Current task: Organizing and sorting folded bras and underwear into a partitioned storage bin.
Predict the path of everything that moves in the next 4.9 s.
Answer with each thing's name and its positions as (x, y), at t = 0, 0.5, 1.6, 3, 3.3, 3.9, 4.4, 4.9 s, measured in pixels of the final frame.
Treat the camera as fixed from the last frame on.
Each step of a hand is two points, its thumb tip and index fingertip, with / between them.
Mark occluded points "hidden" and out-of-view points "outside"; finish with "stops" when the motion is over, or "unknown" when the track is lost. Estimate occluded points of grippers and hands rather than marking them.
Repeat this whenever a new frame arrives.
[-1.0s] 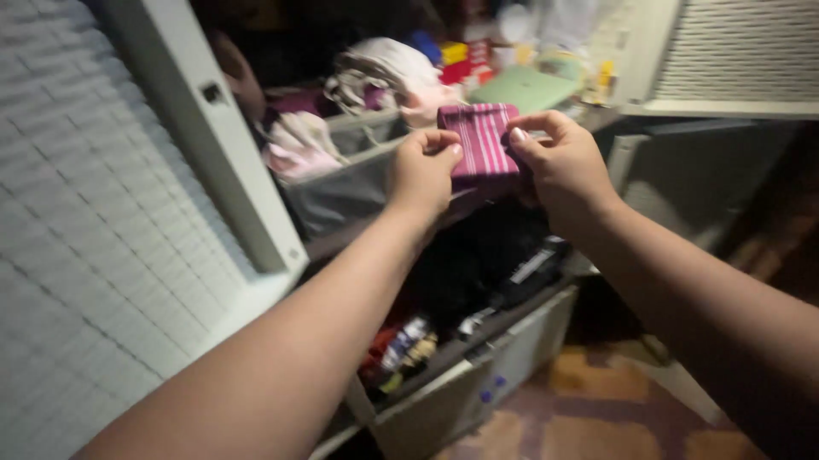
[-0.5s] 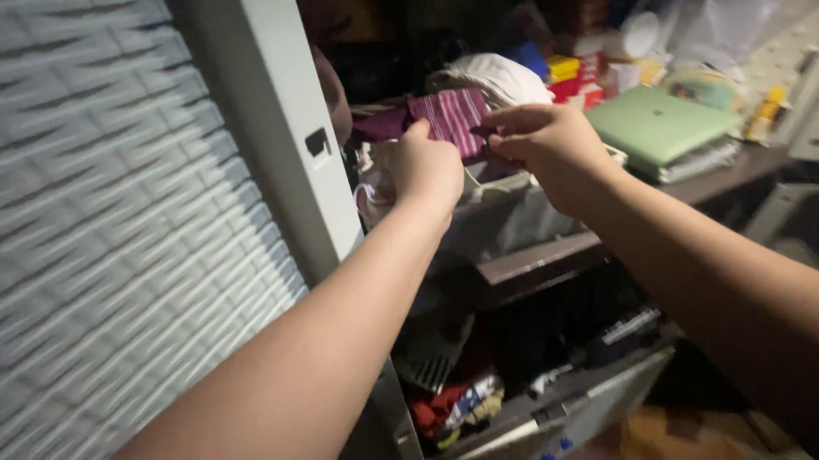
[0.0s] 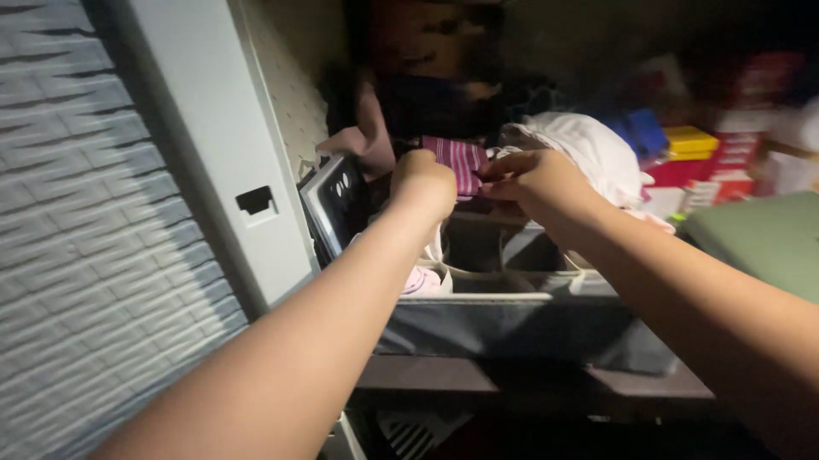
pink striped folded underwear: (453, 164) (455, 182) (409, 202) stops
left hand: (440, 171)/(445, 169) (439, 202)/(437, 203) (561, 233)/(551, 230) unknown
right hand: (486, 188)/(479, 177) (475, 209)/(466, 206) (576, 239)/(574, 224) unknown

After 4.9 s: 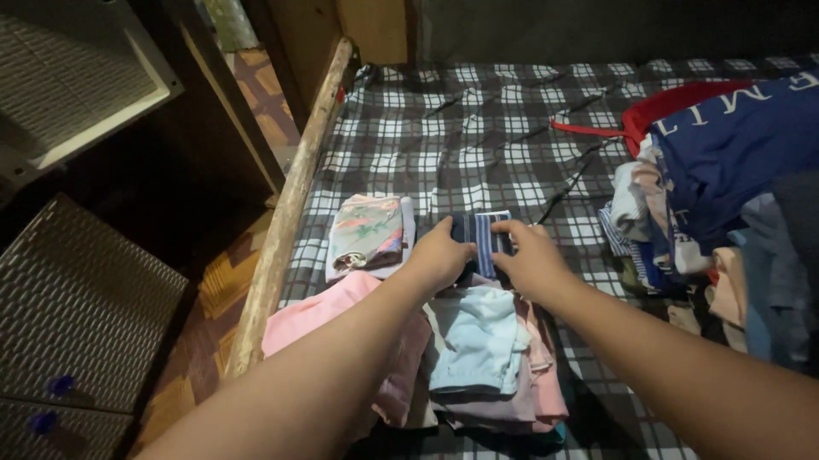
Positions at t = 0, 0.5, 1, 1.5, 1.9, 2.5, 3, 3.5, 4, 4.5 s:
navy striped folded underwear: (482, 241) (482, 251) (456, 194) outside hidden hidden hidden hidden hidden hidden
left hand: (475, 248)/(444, 216) (481, 246)/(474, 230) (438, 188)/(412, 173) outside unknown
right hand: (494, 258)/(498, 226) (489, 250)/(483, 237) (481, 191)/(466, 170) outside unknown

